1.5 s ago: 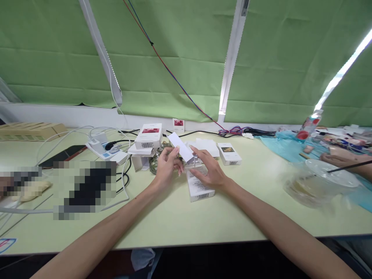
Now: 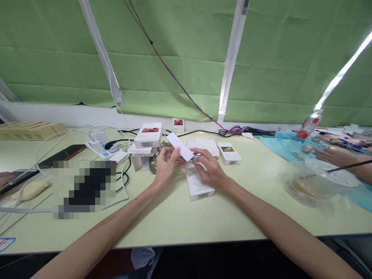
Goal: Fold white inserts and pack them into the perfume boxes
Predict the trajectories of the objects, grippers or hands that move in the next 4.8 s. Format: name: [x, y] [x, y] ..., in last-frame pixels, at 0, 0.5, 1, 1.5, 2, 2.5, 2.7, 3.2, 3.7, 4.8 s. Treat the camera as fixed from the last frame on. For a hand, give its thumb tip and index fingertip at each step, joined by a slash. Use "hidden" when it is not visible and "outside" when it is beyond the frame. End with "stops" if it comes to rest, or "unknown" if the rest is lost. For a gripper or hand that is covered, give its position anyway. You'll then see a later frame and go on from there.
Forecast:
left hand: [180, 148]/[175, 152] [181, 148]/[175, 153] [181, 149]/[175, 153] [181, 148]/[176, 153] [182, 149]/[177, 153] [182, 149]/[177, 153] [181, 148]/[176, 152] [180, 148]/[176, 153] [180, 147]/[176, 152] [179, 146]/[180, 158]
right hand: [197, 163]/[195, 167] [198, 162]/[195, 166] [197, 162]/[194, 166] [193, 164]/[194, 166] [193, 163]/[193, 165] [193, 164]/[192, 165] [192, 164]/[191, 163] stops

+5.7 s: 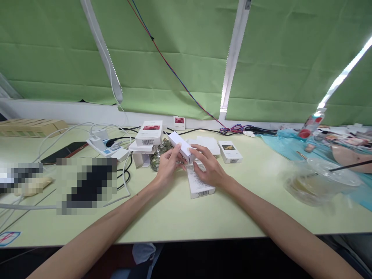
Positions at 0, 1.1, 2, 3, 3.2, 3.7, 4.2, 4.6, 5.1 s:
left hand: [181, 145]/[182, 158] [186, 148]/[186, 159] [187, 148]/[188, 158] [186, 148]/[186, 159] [187, 149]/[185, 160] [188, 152]/[182, 160] [190, 154]/[181, 160] [195, 159]/[184, 159] [195, 160]/[186, 158]
right hand: [196, 163]/[189, 150] [196, 162]/[190, 151] [195, 162]/[188, 151] [194, 164]/[191, 148] [193, 164]/[193, 146] [192, 167]/[194, 144] [191, 166]/[192, 145] stops

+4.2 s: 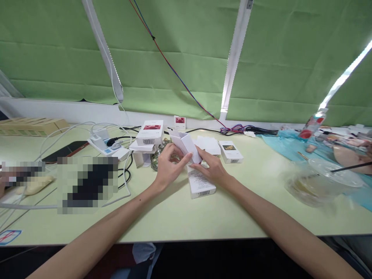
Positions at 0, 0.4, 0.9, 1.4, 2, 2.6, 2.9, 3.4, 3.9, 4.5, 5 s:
white cardboard insert: [188, 147] [189, 148] [189, 147] [190, 149] [194, 151] [199, 154] [201, 154] [204, 153] [207, 151] [208, 151] [217, 146]
left hand: [190, 154]/[182, 159] [196, 159]/[185, 159] [196, 159]/[187, 158] [194, 159]/[187, 159] [196, 165]/[190, 163] [197, 169]/[193, 167] [198, 169]/[194, 166] [202, 174]/[198, 165] [198, 165]/[192, 161] [196, 166]/[194, 166] [192, 159]/[192, 162]
right hand: [192, 166]/[193, 145] [195, 162]/[194, 149] [195, 162]/[193, 147] [196, 164]/[193, 144] [195, 163]/[191, 151] [194, 167]/[196, 141] [195, 166]/[197, 140] [196, 162]/[201, 138] [199, 157]/[206, 136] [201, 155]/[209, 134] [212, 148]/[219, 141]

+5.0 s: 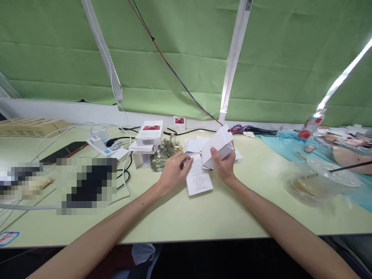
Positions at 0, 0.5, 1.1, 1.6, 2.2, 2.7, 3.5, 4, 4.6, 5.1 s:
white cardboard insert: [217, 146] [218, 145] [214, 146] [209, 148] stops
white perfume box with printed text and barcode: [198, 175] [193, 172] [190, 182] [191, 183] [191, 184] [191, 184] [190, 179] [189, 177] stops
left hand: [192, 160]/[191, 163] [190, 157]/[188, 161] [193, 162]/[190, 165] [192, 163]/[191, 165] [191, 162]/[190, 163] [191, 163]/[191, 163] [196, 167]/[190, 162] [195, 166]/[190, 163] [198, 168]/[190, 162] [199, 170]/[188, 156]
right hand: [211, 149]/[218, 141] [215, 146]/[219, 144] [213, 144]/[215, 142] [211, 145]/[210, 141] [211, 145]/[210, 142] [211, 142]/[209, 142] [211, 141]/[211, 140] [215, 139]/[215, 138] [214, 140]/[214, 139] [212, 143]/[212, 141]

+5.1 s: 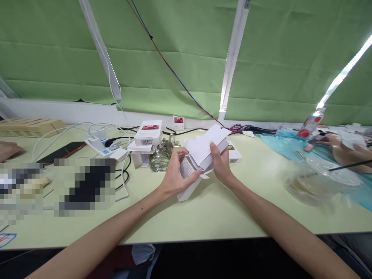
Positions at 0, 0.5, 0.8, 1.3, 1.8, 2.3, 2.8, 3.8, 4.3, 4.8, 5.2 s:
white cardboard insert: [208, 146] [206, 148] [206, 148] [205, 147] [205, 146] [204, 146] [202, 146] [202, 149] stops
right hand: [211, 142]/[211, 141] [206, 146]/[209, 140] [206, 147]/[209, 141] [204, 148]/[206, 141] [202, 148]/[204, 144] [199, 152]/[203, 145] [195, 158]/[200, 148] [194, 162]/[200, 150] [197, 160]/[197, 150] [200, 158]/[197, 152] [197, 159]/[197, 154]

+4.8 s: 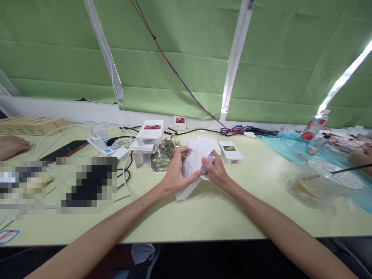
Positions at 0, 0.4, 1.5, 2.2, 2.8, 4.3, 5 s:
right hand: [202, 158]/[199, 152] [199, 159]/[199, 154] [201, 158]/[204, 160] [201, 158]/[203, 160] [206, 155]/[211, 165] [212, 154]/[218, 168] [213, 154]/[215, 164]

